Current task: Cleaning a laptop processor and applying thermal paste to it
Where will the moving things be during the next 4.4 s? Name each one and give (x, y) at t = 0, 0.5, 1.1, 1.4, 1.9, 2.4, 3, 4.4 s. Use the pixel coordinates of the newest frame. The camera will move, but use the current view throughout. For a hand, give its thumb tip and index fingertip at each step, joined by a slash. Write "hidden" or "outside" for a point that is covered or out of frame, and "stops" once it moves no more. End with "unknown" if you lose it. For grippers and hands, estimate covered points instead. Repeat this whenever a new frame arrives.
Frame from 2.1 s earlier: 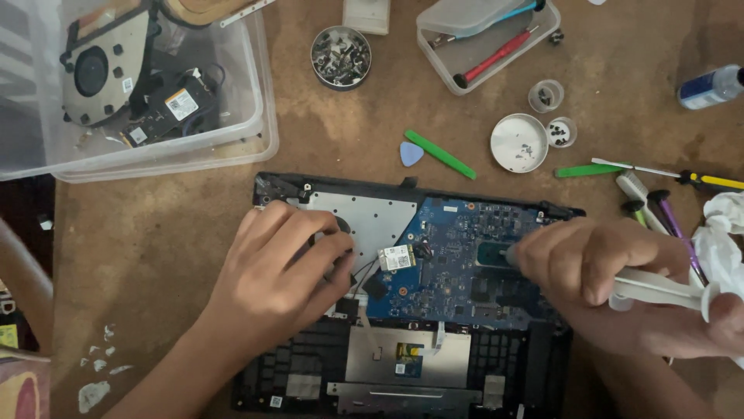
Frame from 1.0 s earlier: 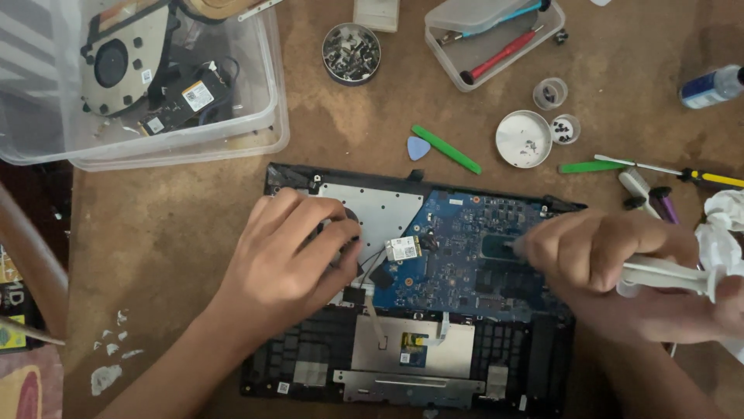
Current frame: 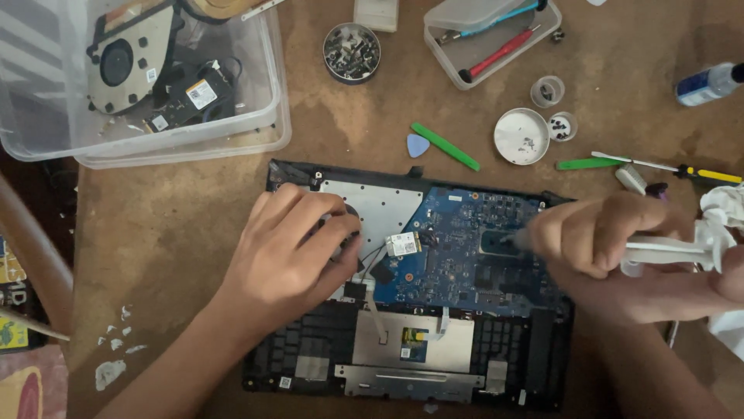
white and gray thermal paste syringe: (611, 246) (602, 249) (602, 245) (594, 247) (606, 254) (613, 261) (603, 260) (609, 265)
right hand: (731, 259)/(601, 267) (712, 257)/(589, 271) (713, 254)/(602, 266) (702, 265)/(589, 269) (717, 292)/(604, 274) (733, 286)/(598, 280) (720, 282)/(592, 279) (734, 282)/(599, 279)

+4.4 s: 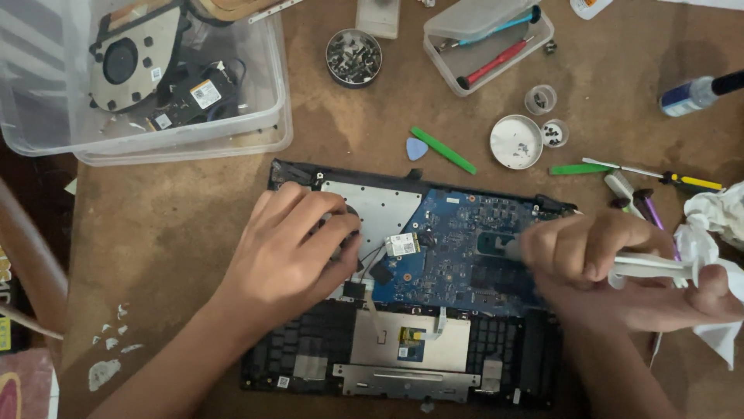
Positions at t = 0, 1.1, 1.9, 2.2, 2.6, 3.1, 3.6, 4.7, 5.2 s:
right hand: (719, 276)/(593, 276) (720, 277)/(597, 279) (694, 288)/(583, 285) (694, 292)/(579, 286) (699, 297)/(578, 287) (713, 293)/(590, 281) (710, 295)/(589, 281) (720, 285)/(595, 274) (717, 283)/(592, 274)

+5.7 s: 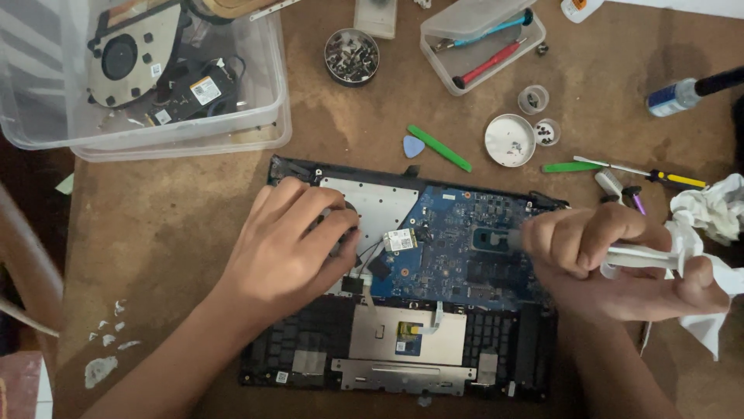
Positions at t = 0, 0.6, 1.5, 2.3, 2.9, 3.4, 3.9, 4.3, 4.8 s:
right hand: (696, 270)/(585, 267) (702, 269)/(587, 265) (711, 278)/(589, 270) (707, 278)/(588, 272) (711, 270)/(592, 268) (712, 268)/(590, 268) (711, 268)/(590, 270) (725, 272)/(596, 268) (719, 265)/(595, 266)

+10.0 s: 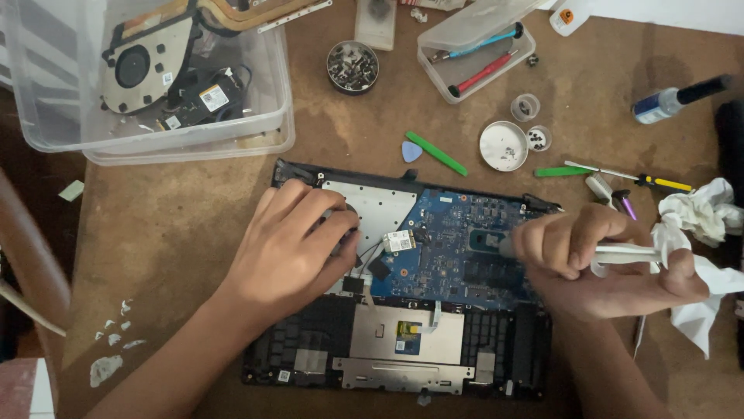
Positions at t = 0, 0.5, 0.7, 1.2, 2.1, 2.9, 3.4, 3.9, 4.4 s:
white and gray thermal paste syringe: (584, 251) (585, 251) (581, 251) (584, 250) (598, 249) (606, 255) (597, 253) (596, 248) (593, 247)
right hand: (684, 260)/(576, 264) (685, 261)/(580, 262) (681, 263)/(576, 264) (687, 264)/(580, 258) (706, 259)/(591, 259) (718, 269)/(598, 265) (703, 263)/(588, 259) stops

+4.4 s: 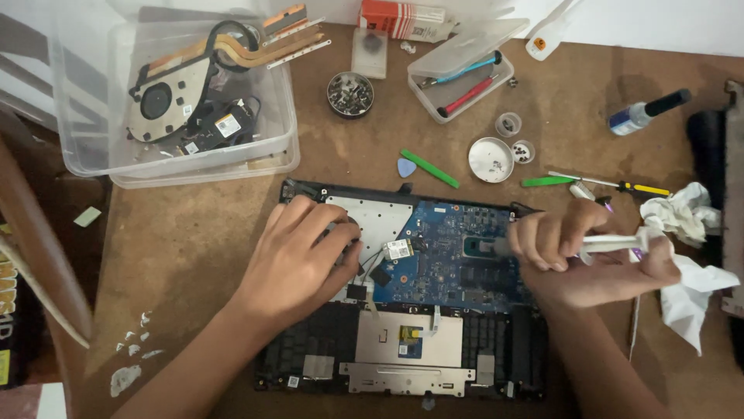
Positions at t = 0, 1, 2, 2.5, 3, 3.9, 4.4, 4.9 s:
white and gray thermal paste syringe: (571, 244) (563, 235) (566, 241) (562, 242) (554, 240) (568, 237) (564, 238) (615, 230)
right hand: (660, 248)/(569, 253) (652, 238)/(564, 246) (645, 241)/(561, 256) (640, 241)/(558, 257) (634, 246)/(552, 256) (655, 238)/(568, 250) (648, 241)/(562, 250) (697, 237)/(657, 230)

